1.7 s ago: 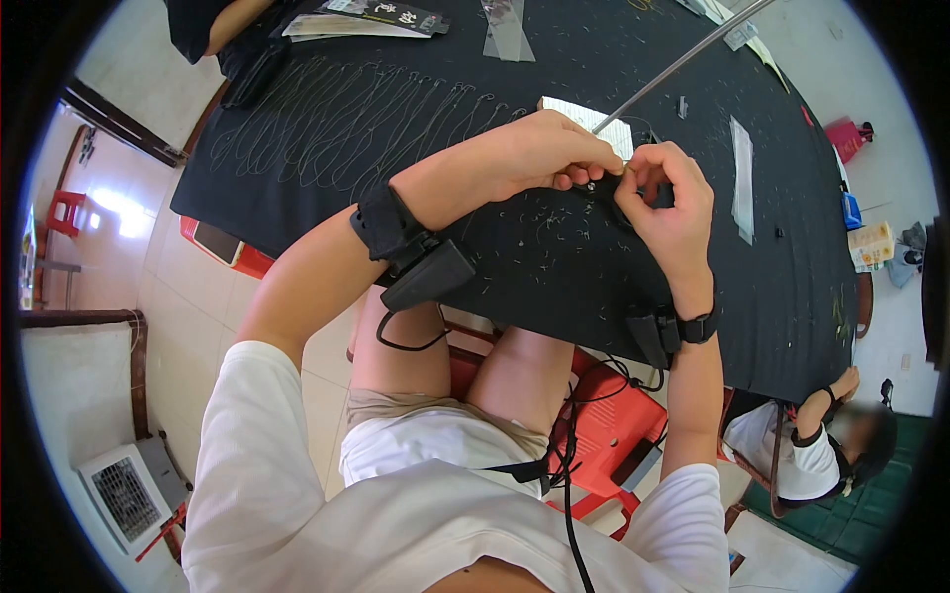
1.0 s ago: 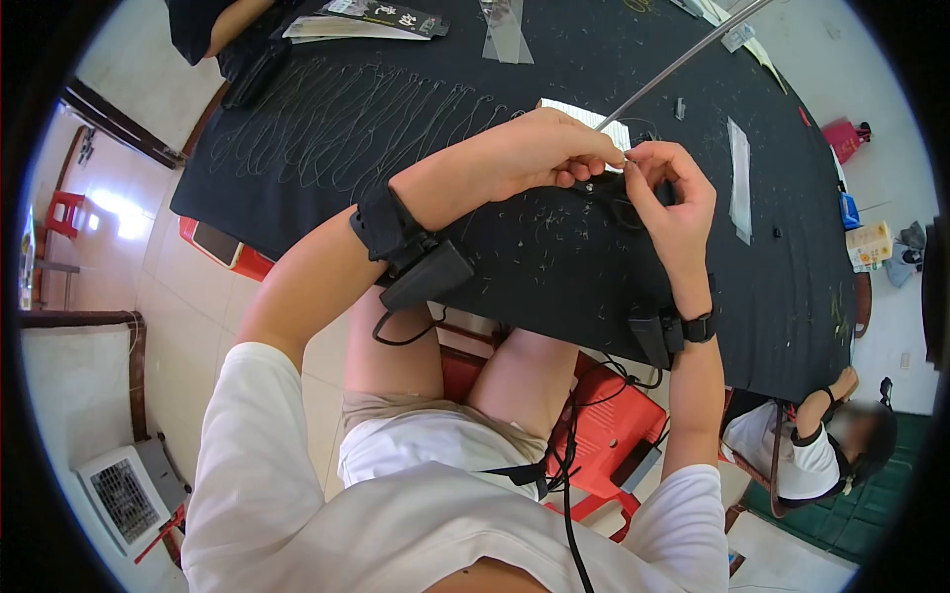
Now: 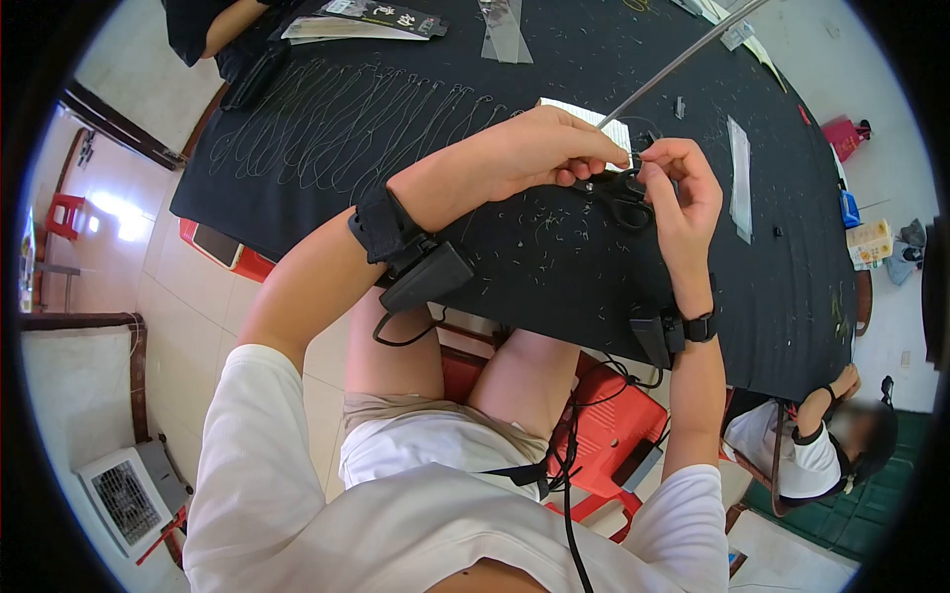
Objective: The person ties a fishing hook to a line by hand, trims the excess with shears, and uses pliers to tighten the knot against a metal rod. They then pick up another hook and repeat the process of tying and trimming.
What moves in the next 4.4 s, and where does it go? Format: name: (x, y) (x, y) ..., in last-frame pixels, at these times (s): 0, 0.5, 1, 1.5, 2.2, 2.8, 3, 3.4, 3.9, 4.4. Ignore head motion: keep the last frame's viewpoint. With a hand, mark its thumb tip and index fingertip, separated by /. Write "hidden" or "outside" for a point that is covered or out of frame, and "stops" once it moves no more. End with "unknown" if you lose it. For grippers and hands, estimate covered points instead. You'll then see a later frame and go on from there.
thin dark fishing line: (643, 125) (639, 157) stops

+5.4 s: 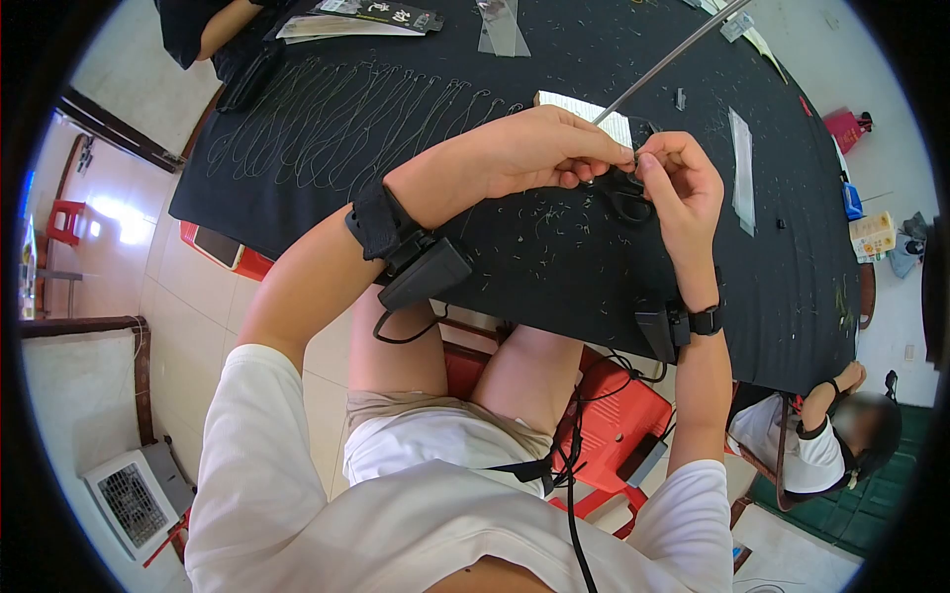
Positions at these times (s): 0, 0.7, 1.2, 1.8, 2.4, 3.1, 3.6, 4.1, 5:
small metal fishing hook: (635, 157) (636, 159) (631, 154) (620, 160) (610, 167) (589, 180) stops
thin dark fishing line: (637, 154) (636, 156) (629, 153) (622, 154) (615, 156) (590, 153) (583, 190) (586, 175) (589, 163)
left hand: (628, 150)/(622, 170) (625, 150)/(622, 168) (631, 137)/(626, 153) (630, 156)/(626, 147) (621, 138)/(617, 146) (566, 42)/(618, 27) (568, 62)/(628, 103) (608, 72)/(665, 51) (632, 108)/(636, 45)
right hand: (643, 159)/(641, 152) (644, 160)/(643, 150) (630, 165)/(633, 156) (616, 173)/(622, 163) (615, 182)/(620, 172) (594, 230)/(593, 218) (585, 243)/(582, 233) (579, 252)/(579, 243) (582, 258)/(580, 247)

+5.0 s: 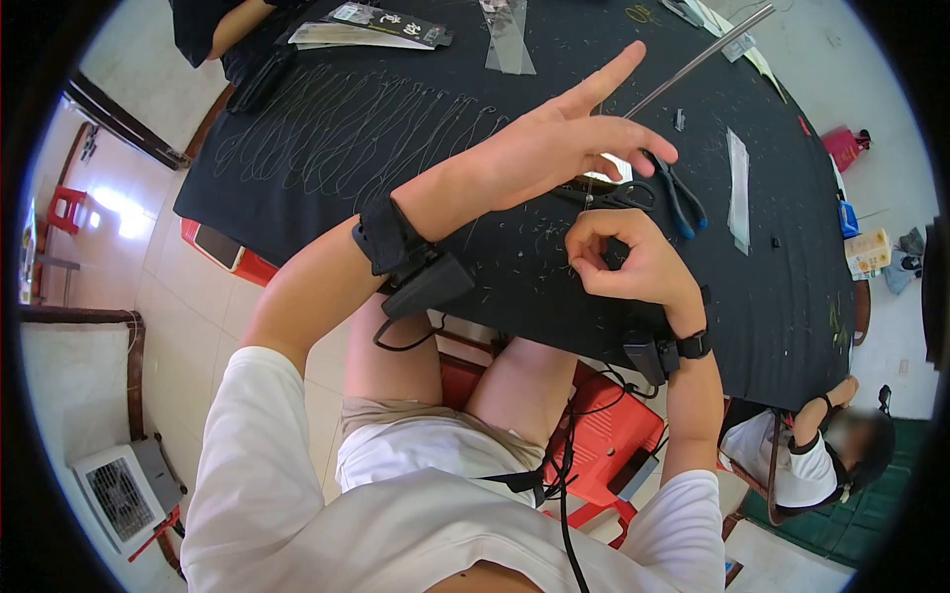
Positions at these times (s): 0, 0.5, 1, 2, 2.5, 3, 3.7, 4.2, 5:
small metal fishing hook: (589, 200) (590, 201) (597, 199) (611, 197) (634, 185) hidden hidden hidden (627, 179)
thin dark fishing line: (591, 184) (595, 181) (595, 175) (611, 164) (630, 167) hidden hidden hidden (623, 172)
left hand: (634, 133)/(640, 71) (615, 105)/(670, 104) (627, 100)/(666, 140) (575, 82)/(654, 96) (615, 173)/(639, 148) (620, 189)/(615, 188) (610, 191)/(605, 187) (604, 191)/(600, 187) (617, 164)/(612, 168)

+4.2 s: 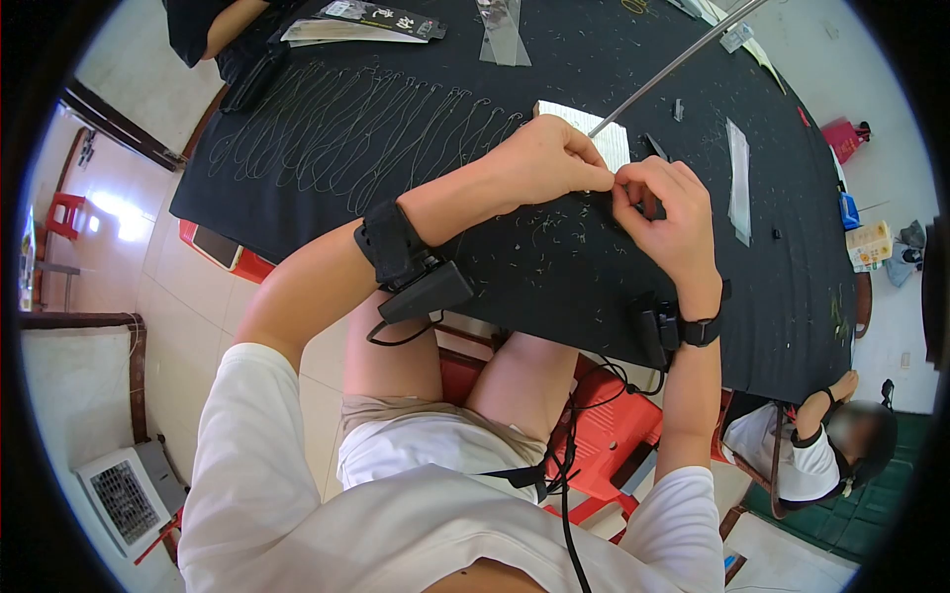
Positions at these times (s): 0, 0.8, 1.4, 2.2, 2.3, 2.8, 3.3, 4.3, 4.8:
small metal fishing hook: hidden (624, 169) (624, 166) (623, 168) (622, 169) (622, 173) (619, 155) (614, 107) (616, 111)
thin dark fishing line: hidden (620, 162) (622, 163) (621, 165) (620, 166) (626, 173) (615, 153) (609, 109) (611, 114)
pliers with blue and black handles: (656, 148) (656, 148) (656, 148) (656, 148) (656, 148) (656, 148) (679, 179) (689, 170) (642, 160)
left hand: (601, 182)/(597, 178) (613, 154)/(609, 158) (617, 158)/(615, 159) (613, 159)/(609, 163) (611, 160)/(608, 163) (610, 166)/(607, 167) (608, 146)/(602, 147) (604, 100)/(602, 103) (607, 105)/(604, 108)
right hand: (622, 193)/(625, 184) (626, 178)/(632, 172) (625, 178)/(633, 173) (627, 180)/(636, 170) (627, 180)/(636, 171) (636, 174)/(643, 164) (680, 179)/(680, 169) (704, 191)/(689, 200) (641, 215)/(659, 204)

